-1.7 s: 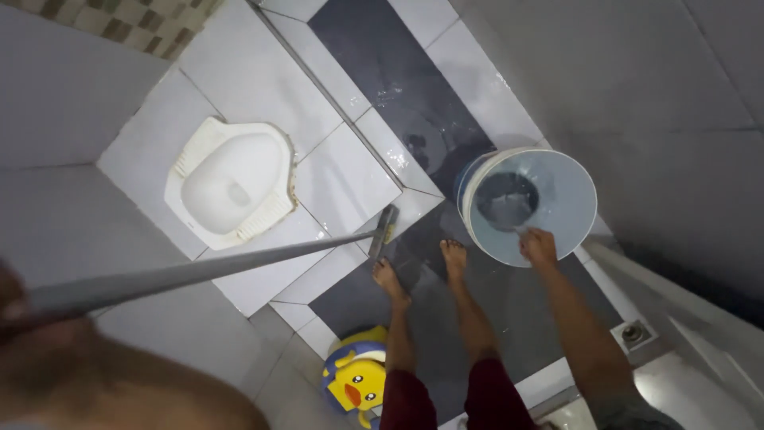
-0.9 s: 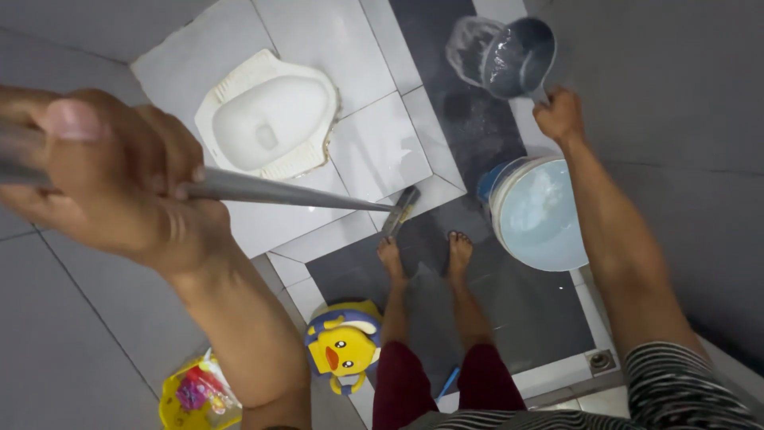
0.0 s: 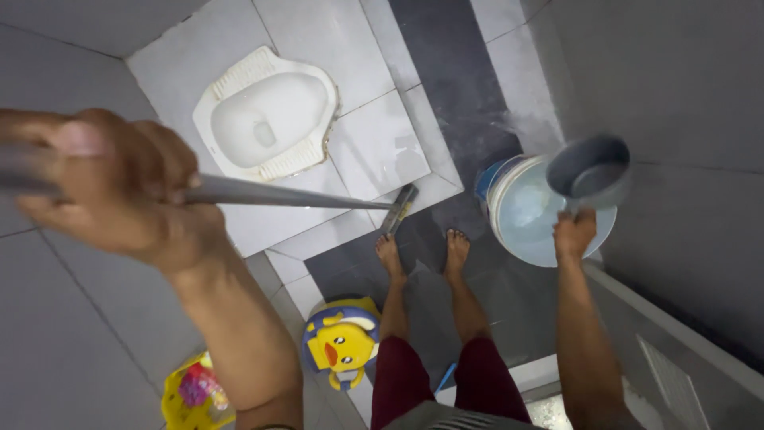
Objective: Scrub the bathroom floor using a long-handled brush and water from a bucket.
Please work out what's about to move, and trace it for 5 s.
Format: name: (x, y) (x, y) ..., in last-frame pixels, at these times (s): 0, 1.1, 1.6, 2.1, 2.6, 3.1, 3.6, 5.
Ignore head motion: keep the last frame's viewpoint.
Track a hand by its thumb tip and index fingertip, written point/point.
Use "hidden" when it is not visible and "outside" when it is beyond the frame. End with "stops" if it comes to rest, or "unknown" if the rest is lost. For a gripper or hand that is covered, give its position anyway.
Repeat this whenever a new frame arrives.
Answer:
long-handled grey floor brush: (239, 192) (247, 307) (411, 377) outside (514, 309) (494, 297) (498, 279) (482, 295)
dark grey water dipper: (589, 171) (505, 243) stops
left hand: (79, 127)/(65, 138) (231, 262)/(236, 274) (444, 315)/(436, 303) outside (508, 252)/(509, 239) (489, 251)/(493, 231) (487, 218)/(490, 197) (468, 222)/(476, 206)
right hand: (563, 213)/(572, 209) (469, 291)/(467, 263) outside unknown

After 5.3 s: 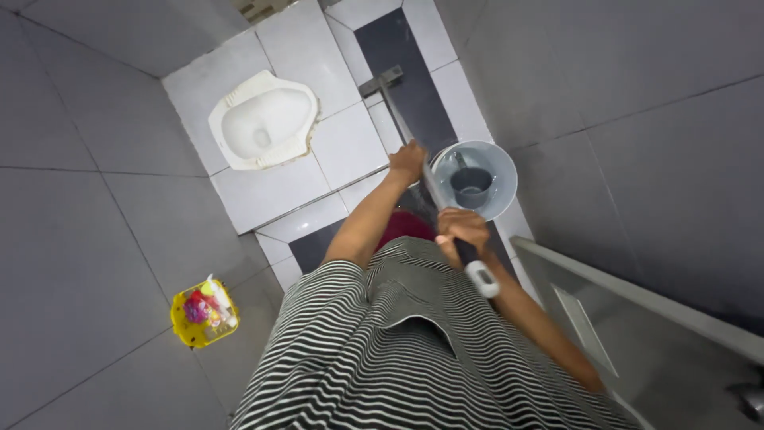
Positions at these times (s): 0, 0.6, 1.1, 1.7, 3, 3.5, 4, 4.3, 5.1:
long-handled grey floor brush: (430, 184) (452, 185) (443, 185) (436, 183) (417, 184) (446, 222) (454, 220) (454, 211) (434, 193)
left hand: (421, 163)/(425, 154) (436, 178)/(436, 163) (428, 172)/(432, 160) (427, 166)/(428, 157) (408, 168)/(410, 159) (444, 217)/(444, 195) (447, 214)/(451, 201) (444, 204)/(446, 197) (427, 185)/(432, 175)
right hand: (438, 235)/(451, 243) (475, 231)/(489, 238) (458, 231)/(473, 237) (445, 226)/(460, 232) (424, 236)/(440, 242) (469, 289)/(485, 299) (473, 286)/(491, 296) (480, 273)/(495, 282) (433, 257)/(458, 264)

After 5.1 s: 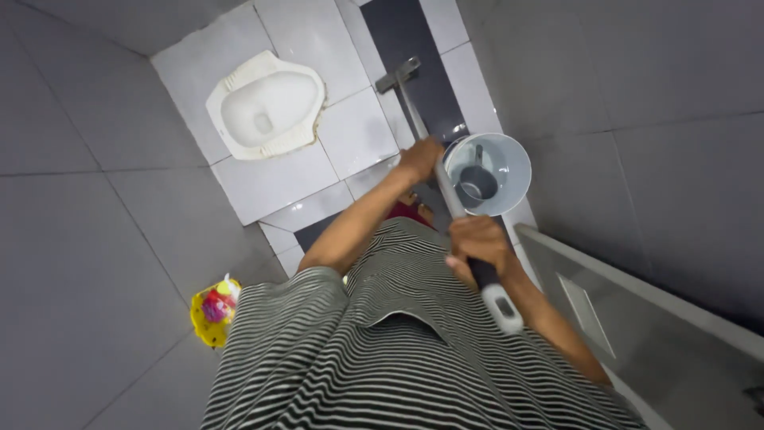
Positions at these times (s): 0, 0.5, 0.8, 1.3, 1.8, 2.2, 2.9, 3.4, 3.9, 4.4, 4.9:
long-handled grey floor brush: (444, 182) (448, 192) (449, 182) (447, 190) (461, 197) (457, 197) (483, 221) (477, 221) (473, 225) (469, 212) (460, 212)
left hand: (437, 171)/(441, 159) (436, 181)/(441, 171) (437, 170)/(438, 158) (436, 173)/(444, 166) (473, 164)/(470, 178) (464, 171)/(476, 168) (485, 193)/(478, 194) (483, 196)/(471, 199) (474, 201)/(466, 201) (472, 187)/(466, 184) (469, 184)/(457, 184)
right hand: (443, 256)/(470, 262) (455, 257)/(474, 265) (472, 240)/(484, 253) (458, 252)/(466, 263) (476, 269)/(483, 278) (459, 267)/(467, 277) (502, 305)/(506, 313) (500, 297)/(503, 306) (490, 303)/(501, 316) (484, 280)/(492, 292) (471, 280)/(476, 293)

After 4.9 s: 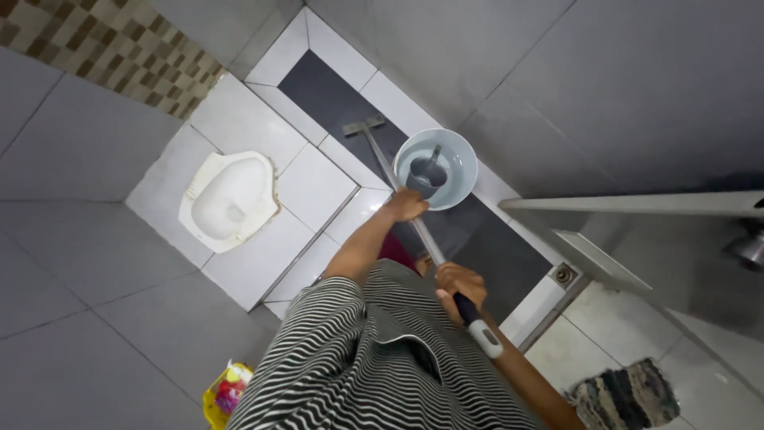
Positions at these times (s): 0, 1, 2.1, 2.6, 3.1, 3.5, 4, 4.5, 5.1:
long-handled grey floor brush: (421, 231) (443, 218) (465, 208) (431, 195) (515, 264) (495, 244) (466, 223) (474, 233) (464, 223)
left hand: (428, 204)/(419, 208) (447, 195)/(444, 195) (462, 171)/(452, 188) (432, 167)/(426, 169) (518, 233)/(507, 238) (489, 214)/(482, 214) (460, 178)/(451, 193) (454, 181)/(455, 195) (427, 198)/(449, 213)
right hand: (439, 286)/(449, 297) (479, 286)/(487, 297) (523, 263)/(520, 268) (466, 246)/(469, 255) (587, 355)/(584, 363) (547, 313)/(550, 320) (504, 278)/(516, 293) (515, 281)/(532, 293) (498, 232)/(527, 227)

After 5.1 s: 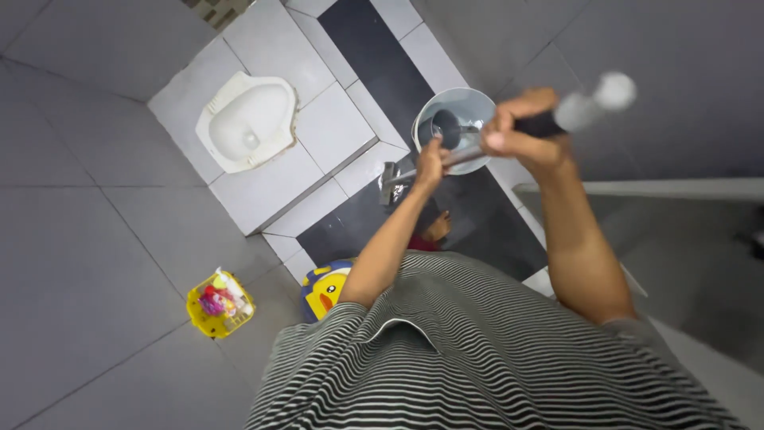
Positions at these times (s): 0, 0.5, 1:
long-handled grey floor brush: (463, 154) (418, 196) (324, 251)
left hand: (436, 131)/(453, 156) (408, 175)/(399, 159) (327, 225)/(352, 239)
right hand: (493, 138)/(524, 145) (405, 221)/(406, 206) (451, 177)/(445, 180)

